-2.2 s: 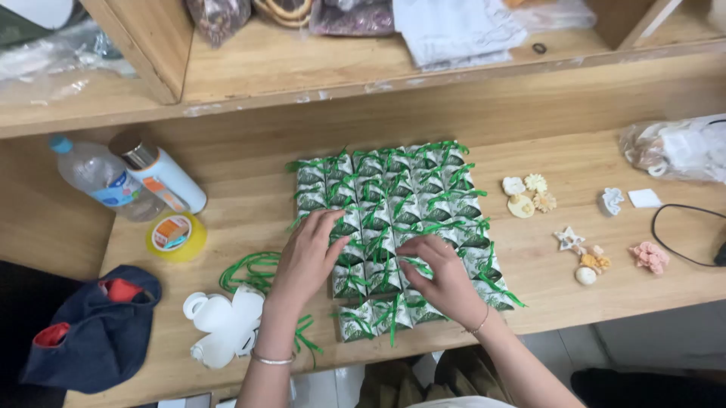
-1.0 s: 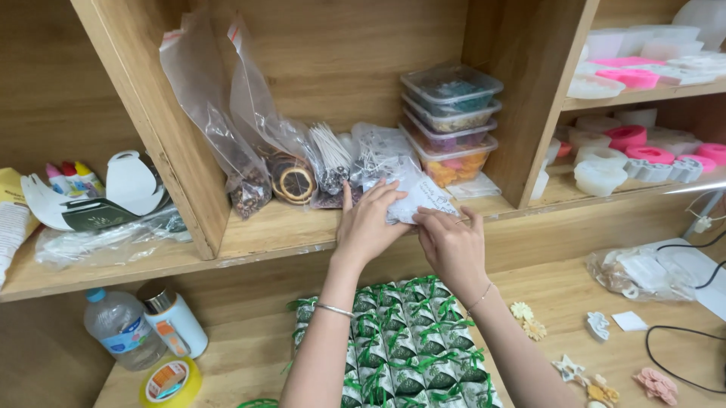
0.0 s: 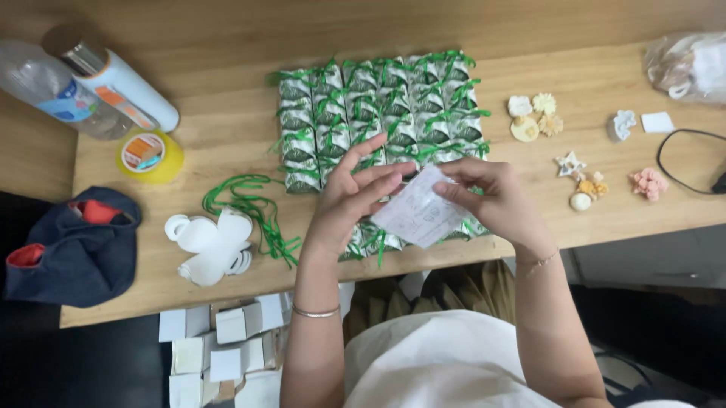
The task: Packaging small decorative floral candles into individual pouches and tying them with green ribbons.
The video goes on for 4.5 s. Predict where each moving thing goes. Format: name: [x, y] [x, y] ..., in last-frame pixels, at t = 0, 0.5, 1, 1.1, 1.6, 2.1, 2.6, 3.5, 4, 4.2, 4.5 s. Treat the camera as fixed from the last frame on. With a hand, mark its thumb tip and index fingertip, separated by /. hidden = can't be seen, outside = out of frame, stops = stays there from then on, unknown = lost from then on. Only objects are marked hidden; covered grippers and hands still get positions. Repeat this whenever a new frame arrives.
clear plastic pouch with printed card: [422, 207] [384, 188] [390, 190] [393, 199] [427, 207] [412, 227] [430, 230] [448, 234] [446, 214] [427, 223] [420, 227]
white star-shaped candle: [569, 164] [569, 164] [569, 164] [569, 164] [569, 164] [569, 164] [569, 164] [569, 164] [569, 164] [569, 164] [578, 130]
left hand: [395, 177]/[386, 138] [385, 191]/[388, 182] [368, 192]/[368, 181] [376, 189]/[334, 151] [396, 203]/[399, 196] [404, 196]/[409, 195] [444, 245]/[434, 198] [448, 239]/[464, 218] [443, 238]/[444, 202] [432, 252]/[424, 205] [426, 257]/[415, 209]
right hand: [438, 191]/[433, 175] [408, 180]/[420, 154] [439, 167]/[428, 173] [427, 178]/[421, 178] [402, 218]/[399, 200] [410, 244]/[415, 229] [429, 257]/[417, 237] [475, 242]/[470, 229] [545, 184]/[541, 169] [557, 164]/[590, 146] [546, 165]/[572, 153]

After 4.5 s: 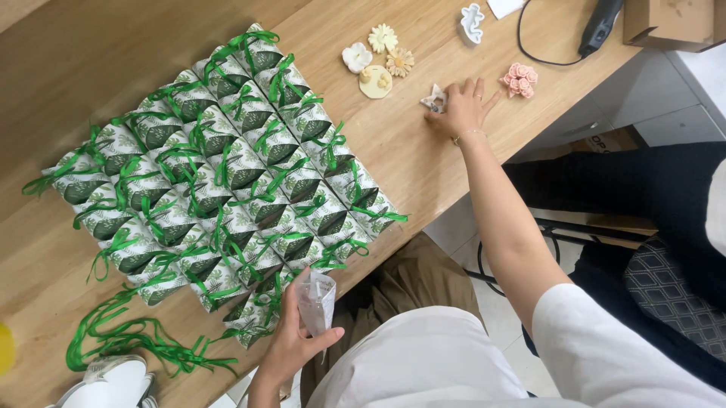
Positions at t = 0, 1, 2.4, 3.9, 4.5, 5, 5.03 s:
clear plastic pouch with printed card: [316, 304] [295, 316] [269, 343] [271, 331] [302, 317] [300, 326] [299, 326]
white star-shaped candle: [436, 100] [332, 208] [324, 233] [286, 305] [300, 299] [297, 323] [298, 325]
left hand: [339, 330]/[306, 268] [328, 338]/[271, 284] [303, 363]/[241, 314] [308, 345]/[232, 303] [320, 349]/[261, 305] [313, 353]/[253, 314] [318, 356]/[247, 317]
right hand: [426, 116]/[447, 92] [365, 197]/[337, 192] [355, 204]/[306, 237] [283, 323]/[277, 283] [304, 271]/[298, 265] [309, 287]/[295, 300] [309, 284]/[297, 295]

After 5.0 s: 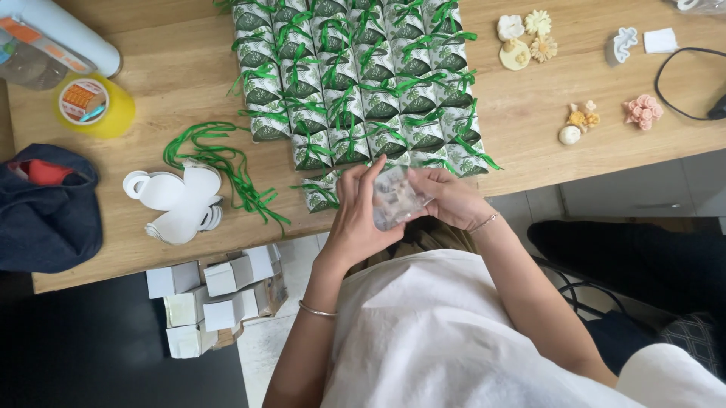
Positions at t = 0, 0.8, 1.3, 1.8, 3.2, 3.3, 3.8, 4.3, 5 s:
clear plastic pouch with printed card: [397, 196] [383, 185] [393, 184] [380, 179] [393, 187] [392, 187] [393, 186] [395, 200] [397, 200]
white star-shaped candle: [396, 195] [386, 184] [393, 186] [381, 178] [394, 196] [393, 192] [394, 200] [395, 206] [398, 205]
left hand: [403, 226]/[378, 154] [370, 190]/[347, 159] [356, 173]/[362, 174] [337, 168]/[345, 165] [377, 189]/[347, 144] [377, 187]/[343, 141] [376, 191]/[363, 180] [372, 182]/[363, 183] [400, 210]/[391, 172]
right hand: [416, 170]/[397, 179] [404, 179]/[400, 168] [423, 164]/[411, 159] [410, 174]/[398, 161] [420, 179]/[419, 153] [418, 181]/[416, 162] [421, 176]/[419, 169] [420, 170]/[418, 167] [403, 170]/[404, 146]

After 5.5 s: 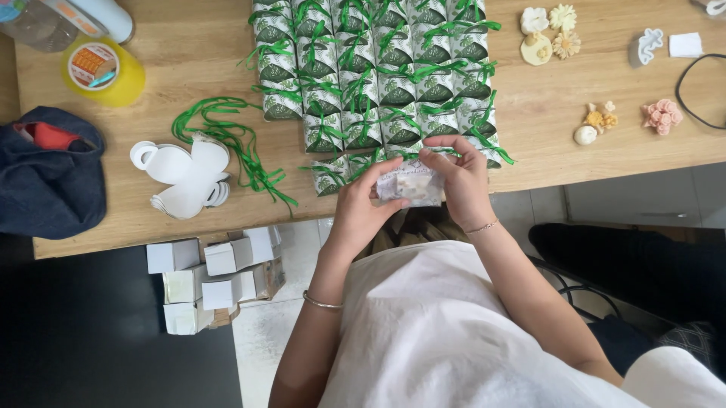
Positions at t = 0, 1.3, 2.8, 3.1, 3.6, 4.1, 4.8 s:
clear plastic pouch with printed card: [410, 184] [398, 196] [329, 177] [283, 196] [276, 193] [272, 196] hidden
white star-shaped candle: [413, 187] [396, 200] [327, 182] [284, 199] hidden hidden hidden
green and white folding paper gift box: [187, 176] [187, 176] [284, 193] stops
left hand: [408, 204]/[401, 158] [244, 216]/[210, 185] [301, 234]/[302, 219] [304, 234]/[292, 220] [303, 231]/[295, 223] [299, 226]/[287, 205] [302, 211]/[290, 204]
right hand: [428, 155]/[427, 142] [402, 197]/[402, 178] [334, 177]/[335, 156] [286, 192]/[294, 179] [286, 195]/[296, 177] [278, 182]/[288, 170] [280, 190]/[273, 186]

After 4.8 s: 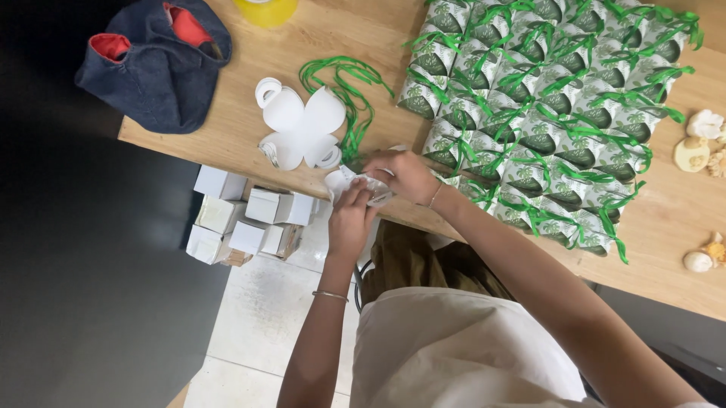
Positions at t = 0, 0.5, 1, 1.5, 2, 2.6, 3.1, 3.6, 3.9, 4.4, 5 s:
green and white folding paper gift box: [365, 180] [374, 182] [377, 189] [377, 190] [380, 192] [379, 194] [383, 196] [385, 190] [386, 189] [384, 190] [377, 189]
left hand: [378, 206]/[371, 193] [385, 197]/[371, 188] [381, 210]/[351, 190] [373, 199]/[365, 172] [375, 204]/[371, 174] [375, 204]/[365, 175] [377, 194]/[371, 176] [378, 187]/[374, 184] [377, 190]/[370, 188] stops
right hand: [371, 178]/[367, 171] [381, 192]/[377, 186] [387, 189]/[380, 183] [383, 187]/[380, 172] [381, 185]/[382, 174] [381, 189]/[382, 177] [383, 188]/[385, 172] [385, 190]/[383, 176] [385, 185]/[384, 177] [406, 173]/[410, 144] [388, 187]/[387, 178]

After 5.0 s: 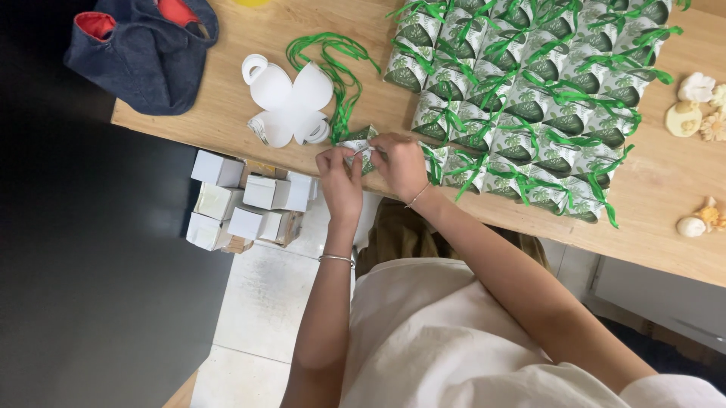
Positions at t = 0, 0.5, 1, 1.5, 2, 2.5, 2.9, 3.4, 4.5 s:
green and white folding paper gift box: [360, 150] [360, 151] [357, 156] [373, 120] [387, 126] [387, 126] [387, 126] [388, 128] [384, 138]
green ribbon: hidden hidden hidden hidden [353, 157] [396, 171] [412, 199] [402, 202] [405, 163]
left hand: [359, 157]/[351, 153] [358, 160]/[352, 154] [350, 166]/[345, 159] [339, 128]/[323, 127] [347, 148]/[351, 145] [378, 218]/[374, 220] [386, 232]/[383, 233] [378, 145]/[373, 123] [357, 129]/[354, 128]
right hand: [374, 153]/[373, 144] [367, 160]/[363, 150] [364, 158]/[361, 153] [390, 121]/[377, 117] [369, 135]/[364, 126] [421, 111]/[410, 102] [459, 96]/[450, 84] [404, 138]/[404, 143] [403, 147]/[403, 141]

